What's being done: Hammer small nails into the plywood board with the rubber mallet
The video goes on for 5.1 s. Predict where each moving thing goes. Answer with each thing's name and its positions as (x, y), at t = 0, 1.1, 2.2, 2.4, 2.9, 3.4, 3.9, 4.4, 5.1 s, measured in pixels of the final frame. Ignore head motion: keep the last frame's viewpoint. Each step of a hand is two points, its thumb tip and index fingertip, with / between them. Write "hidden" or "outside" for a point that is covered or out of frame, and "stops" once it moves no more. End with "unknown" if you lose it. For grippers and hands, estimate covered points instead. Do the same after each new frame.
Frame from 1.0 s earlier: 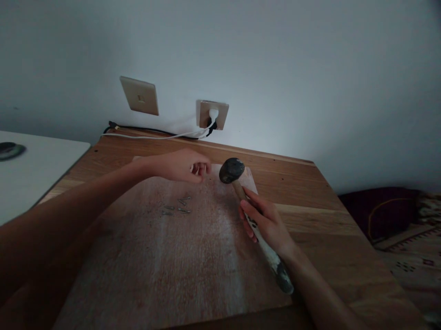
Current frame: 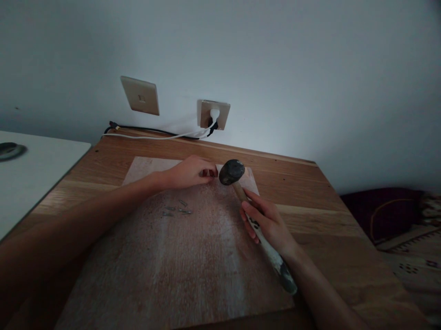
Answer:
rubber mallet with black head and worn white handle: (251, 215) (239, 213) (242, 216) (243, 217) (242, 215) (234, 207) (234, 211) stops
small metal nail: (183, 203) (183, 203) (200, 174) (202, 175) (203, 177) (201, 176) (200, 177) (197, 179) hidden
left hand: (212, 179)/(214, 182) (211, 181)/(219, 169) (199, 174)/(201, 174) (200, 176)/(201, 178) (201, 179)/(202, 180) (203, 179)/(208, 165) (204, 180)/(210, 164) (202, 181)/(211, 168) (181, 185)/(188, 178)
right hand: (241, 202)/(232, 189) (229, 200)/(221, 187) (231, 203)/(222, 191) (231, 202)/(222, 190) (231, 203)/(223, 188) (222, 196)/(215, 182) (220, 197)/(213, 189) (218, 200)/(214, 186) (221, 200)/(215, 186)

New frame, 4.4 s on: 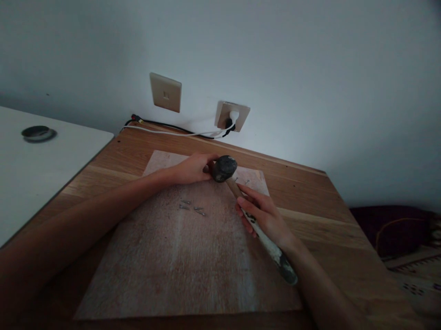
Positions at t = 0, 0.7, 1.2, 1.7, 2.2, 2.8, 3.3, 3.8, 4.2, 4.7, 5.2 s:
rubber mallet with black head and worn white handle: (247, 211) (249, 210) (251, 212) (251, 211) (250, 212) (238, 201) (240, 202) (241, 201) (241, 202) (239, 200) (235, 185)
small metal nail: (187, 202) (187, 202) (195, 190) (206, 172) (207, 174) (203, 174) hidden hidden hidden hidden hidden
small metal nail: (199, 208) (199, 208) (199, 208) (199, 208) (199, 208) (199, 208) (199, 208) (199, 202) (197, 187) (194, 170) (195, 168)
left hand: (216, 178)/(226, 166) (197, 180)/(204, 174) (191, 187)/(194, 191) (204, 172)/(207, 172) (203, 173)/(207, 177) (206, 176)/(212, 158) (190, 204)/(187, 199) (190, 204)/(195, 204) (196, 200)/(203, 200) (191, 173)/(197, 174) (194, 170)/(195, 170)
right hand: (236, 197)/(228, 184) (238, 198)/(230, 184) (241, 198)/(233, 186) (241, 199)/(232, 186) (239, 199)/(231, 186) (226, 189)/(217, 182) (227, 192)/(220, 179) (229, 191)/(221, 178) (229, 192)/(222, 178) (228, 191)/(220, 179) (224, 175)/(216, 166)

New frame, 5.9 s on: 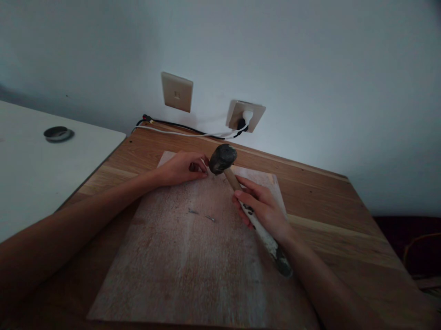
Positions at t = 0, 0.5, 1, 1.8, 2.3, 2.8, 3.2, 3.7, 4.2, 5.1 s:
rubber mallet with black head and worn white handle: (245, 201) (240, 203) (239, 206) (242, 205) (243, 206) (243, 206) (243, 205) (239, 201) (231, 200) (243, 190)
small metal nail: (207, 172) (204, 174) (203, 175) hidden hidden hidden hidden hidden hidden (197, 172)
small metal nail: (194, 212) (194, 212) (194, 212) (192, 213) (193, 171) (200, 173) (197, 171) (198, 173) (196, 173) (186, 173)
left hand: (204, 176)/(207, 170) (205, 176)/(212, 159) (205, 177)/(212, 161) (186, 207)/(189, 210) (188, 173)/(191, 176) (198, 172)/(200, 174) (194, 171)/(200, 169) (196, 174)/(198, 172) (198, 175)/(203, 158) (210, 220)/(214, 224)
right hand: (232, 191)/(222, 179) (227, 194)/(219, 190) (226, 197)/(217, 184) (229, 194)/(221, 191) (230, 193)/(221, 188) (229, 194)/(221, 191) (229, 194)/(222, 192) (226, 192)/(217, 186) (218, 193)/(209, 187) (233, 181)/(226, 163)

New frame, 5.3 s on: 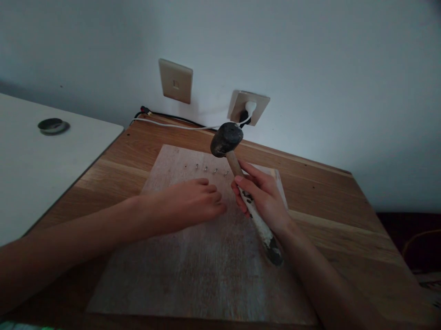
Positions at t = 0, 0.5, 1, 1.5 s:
rubber mallet with black head and worn white handle: (243, 185) (245, 188) (235, 196) (222, 198)
left hand: (204, 206)/(211, 213) (187, 165)/(190, 163) (188, 167)/(188, 165) (186, 168)/(191, 154)
right hand: (233, 176)/(225, 158) (233, 178)/(225, 160) (223, 186)/(213, 173) (208, 188)/(199, 175)

